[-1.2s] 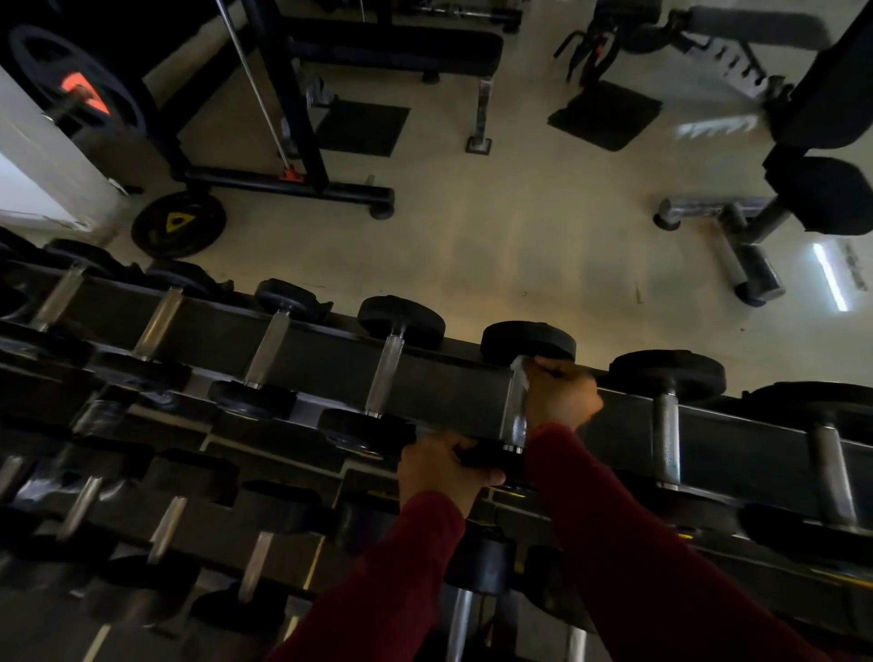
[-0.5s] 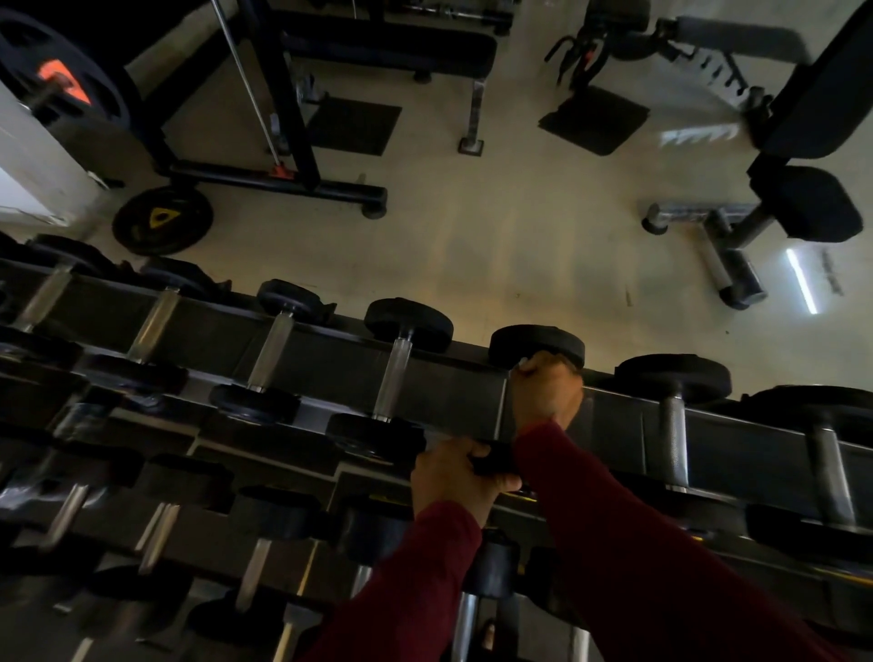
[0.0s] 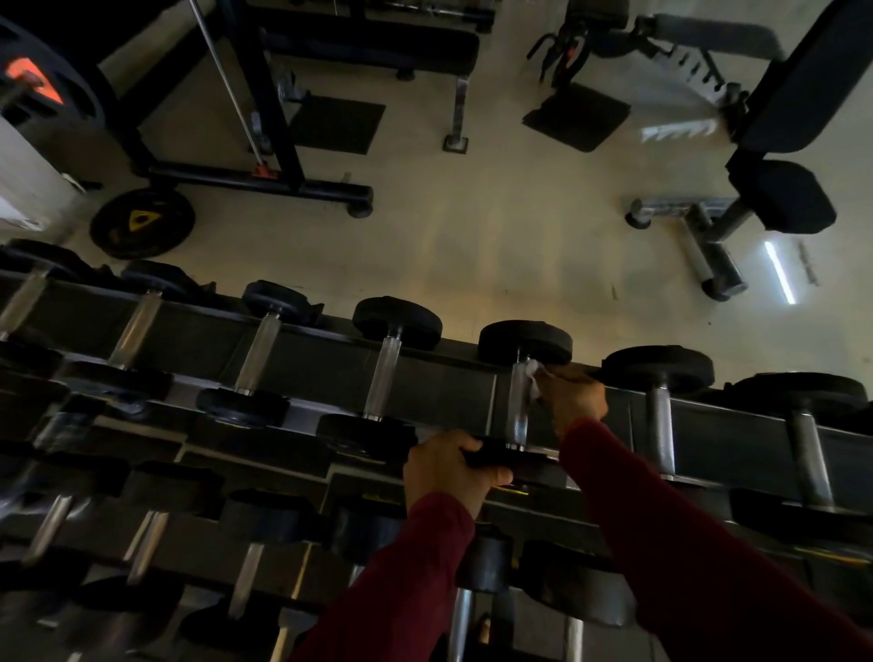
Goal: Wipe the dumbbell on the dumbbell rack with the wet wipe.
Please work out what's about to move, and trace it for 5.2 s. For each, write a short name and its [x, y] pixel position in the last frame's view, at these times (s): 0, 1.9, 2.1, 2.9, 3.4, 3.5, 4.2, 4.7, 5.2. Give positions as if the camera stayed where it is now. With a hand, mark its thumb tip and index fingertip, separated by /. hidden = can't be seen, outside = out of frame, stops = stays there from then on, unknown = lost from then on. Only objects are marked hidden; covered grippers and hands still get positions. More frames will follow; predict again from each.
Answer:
white wet wipe: [533, 374] hidden hidden [519, 420] [532, 420] [534, 418] [548, 399] [533, 382] [527, 378]
left hand: [511, 473]/[481, 446] [513, 476]/[483, 449] [512, 476]/[482, 449] [515, 478]/[511, 450] [514, 466]/[509, 442] [516, 469]/[511, 446] [550, 502]/[541, 456] [537, 504]/[533, 454] [516, 494]/[490, 441]

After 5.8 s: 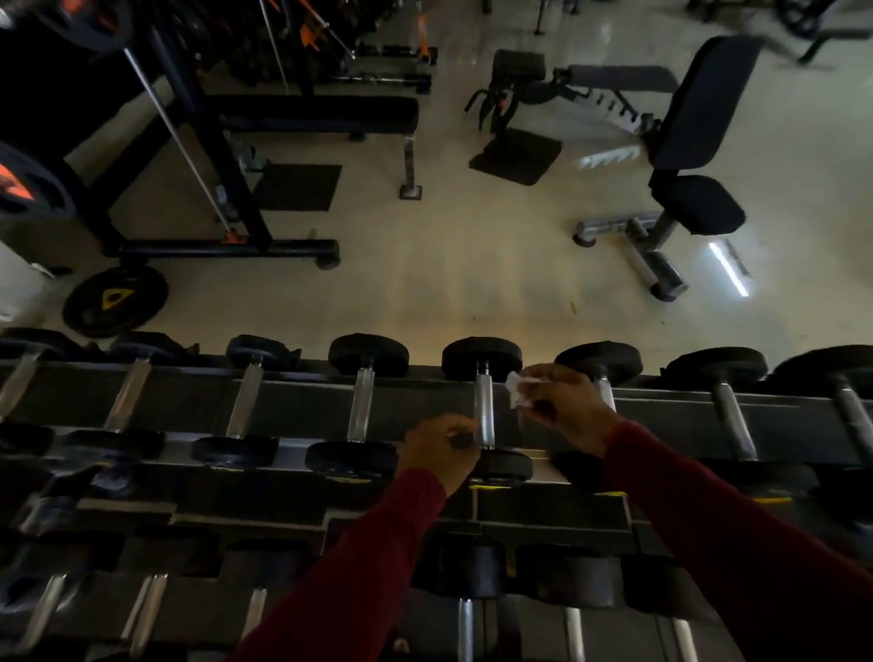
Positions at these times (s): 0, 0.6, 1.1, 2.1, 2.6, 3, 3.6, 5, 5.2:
white wet wipe: [518, 390] [624, 425] hidden hidden hidden hidden [613, 437] [614, 383] [615, 384]
black dumbbell with chrome handle: [607, 407] [660, 418] [671, 414] [670, 411] [667, 412] [666, 414] stops
left hand: [475, 446]/[479, 429] [637, 474]/[591, 448] [619, 475]/[596, 466] [615, 475]/[589, 458] [613, 475]/[584, 458] [610, 474]/[583, 460] [613, 476]/[585, 460] [614, 469]/[586, 455] [619, 472]/[591, 458]
right hand: [525, 388]/[521, 376] [635, 424]/[626, 414] [597, 436]/[596, 424] [632, 439]/[628, 440] [620, 441]/[617, 436] [623, 437]/[624, 434] [618, 432]/[621, 427] [626, 382]/[629, 390] [629, 386]/[629, 395]

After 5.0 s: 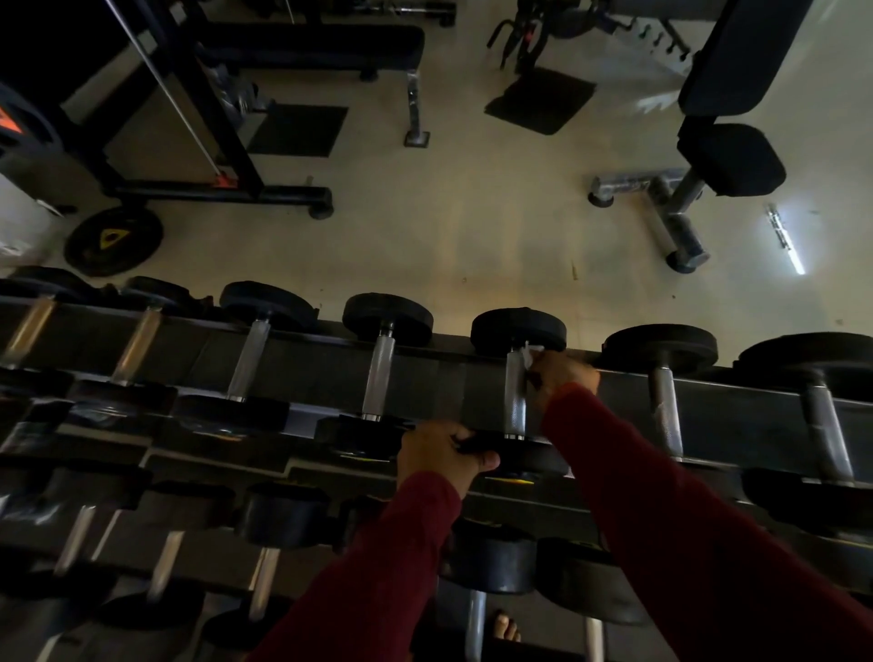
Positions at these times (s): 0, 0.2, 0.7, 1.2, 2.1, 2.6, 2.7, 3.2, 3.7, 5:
white wet wipe: [529, 358] [531, 359] [510, 353] [502, 354] [528, 391] [533, 372] [532, 376] [503, 374] [492, 378] [536, 375]
left hand: [495, 455]/[472, 435] [499, 458]/[475, 439] [504, 459]/[477, 441] [500, 459]/[473, 439] [495, 457]/[472, 437] [497, 458]/[474, 438] [496, 458]/[474, 438] [501, 458]/[473, 437] [497, 458]/[478, 438] [542, 498]/[532, 451]
right hand: [544, 357]/[544, 367] [546, 362]/[543, 372] [514, 352]/[512, 349] [506, 357]/[501, 353] [524, 389]/[537, 394] [540, 364]/[541, 376] [539, 370]/[544, 381] [505, 368]/[504, 364] [497, 363]/[500, 372] [534, 368]/[534, 379]

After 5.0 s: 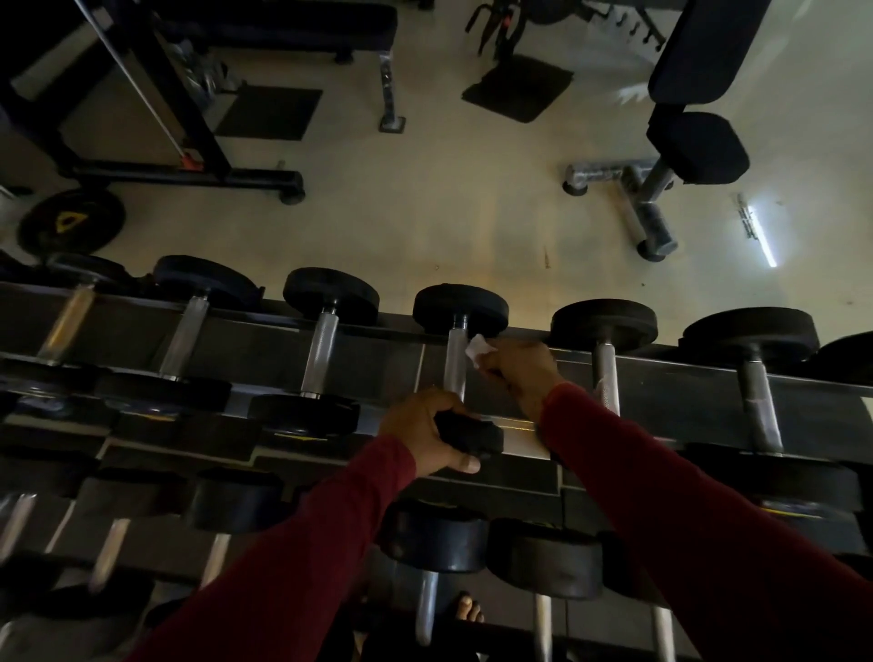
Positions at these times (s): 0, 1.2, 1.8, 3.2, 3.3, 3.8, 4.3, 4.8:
white wet wipe: [479, 351] [447, 353] [517, 375] [587, 418] [591, 421] [591, 422] [619, 418] [623, 419]
left hand: [477, 472]/[468, 425] [428, 449]/[417, 410] [434, 410]/[444, 398] [640, 466]/[590, 437] [641, 468]/[591, 437] [630, 466]/[588, 437] stops
right hand: [476, 343]/[478, 355] [462, 350]/[453, 341] [524, 368]/[516, 354] [591, 408]/[605, 409] [601, 412]/[604, 411] [600, 408]/[600, 406] [627, 414]/[624, 414] [628, 410]/[633, 409]

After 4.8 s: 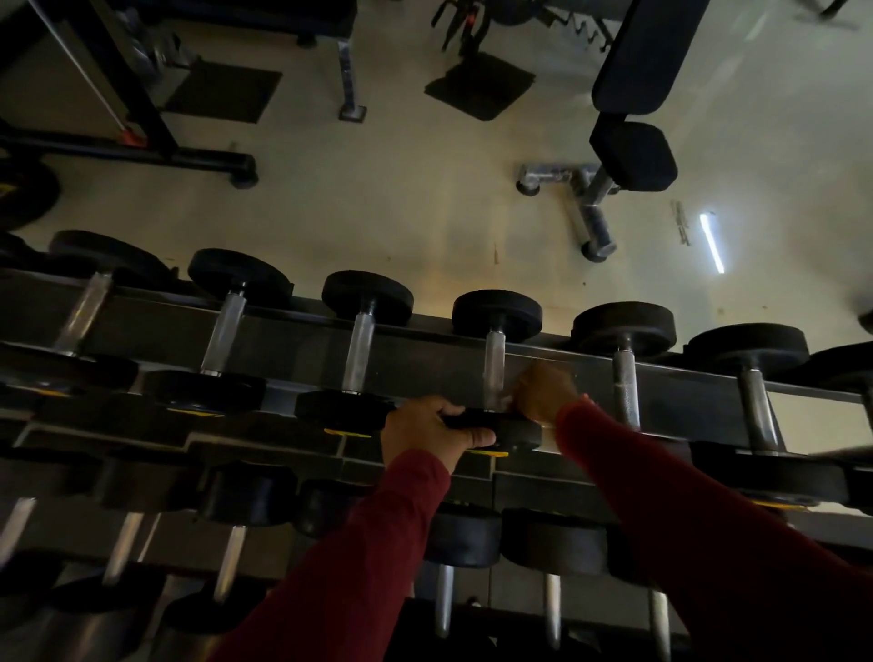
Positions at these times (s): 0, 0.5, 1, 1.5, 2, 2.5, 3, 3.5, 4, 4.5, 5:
white wet wipe: [507, 400] [503, 398] [497, 395] [496, 385] [498, 334] [508, 335] [505, 335] [510, 336] [480, 333] [479, 334] [492, 335]
right hand: [511, 391]/[519, 392] [517, 394]/[522, 391] [506, 395]/[507, 389] [492, 384]/[498, 375] [499, 318]/[511, 332] [508, 328]/[515, 337] [513, 330]/[520, 340] [514, 332]/[517, 339] [487, 336]/[482, 333] [490, 336]/[481, 339] [499, 332]/[502, 335]

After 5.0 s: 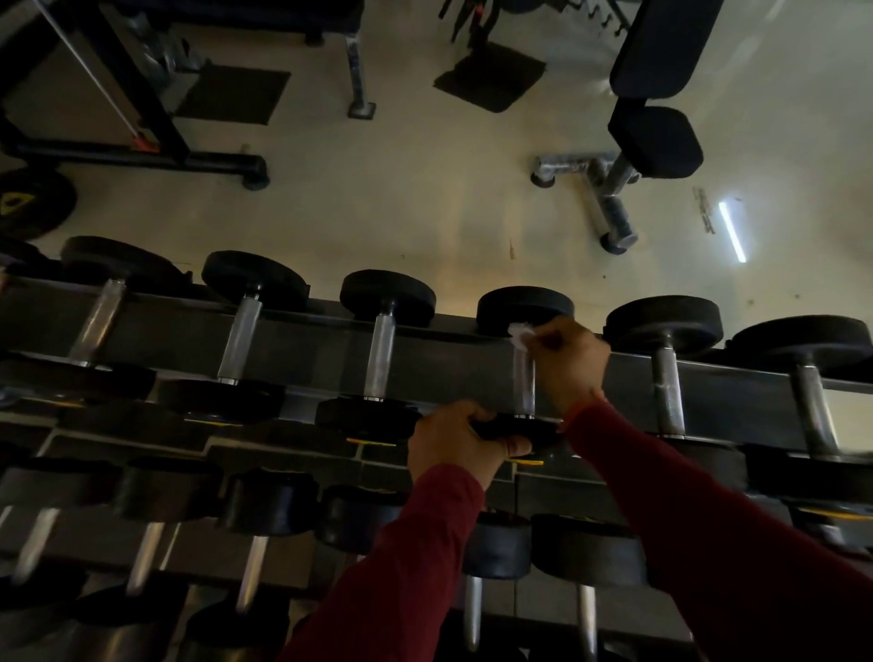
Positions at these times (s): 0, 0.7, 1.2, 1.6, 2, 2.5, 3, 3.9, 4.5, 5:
white wet wipe: [521, 334] [539, 389] [538, 367] [538, 368] [520, 346] [510, 369] [509, 376] [536, 351] [533, 351] [511, 368]
left hand: [530, 442]/[494, 419] [530, 440]/[496, 422] [529, 441]/[494, 421] [529, 442]/[495, 420] [529, 440]/[495, 419] [532, 441]/[497, 421] [527, 437]/[500, 414] [550, 472]/[537, 420] [536, 462]/[505, 418] [525, 461]/[491, 415]
right hand: [529, 331]/[532, 335] [546, 390]/[545, 391] [537, 373]/[537, 369] [542, 372]/[543, 372] [534, 347]/[523, 344] [519, 354]/[512, 355] [519, 359]/[515, 360] [536, 344]/[537, 342] [539, 345]/[532, 345] [526, 347]/[519, 347]

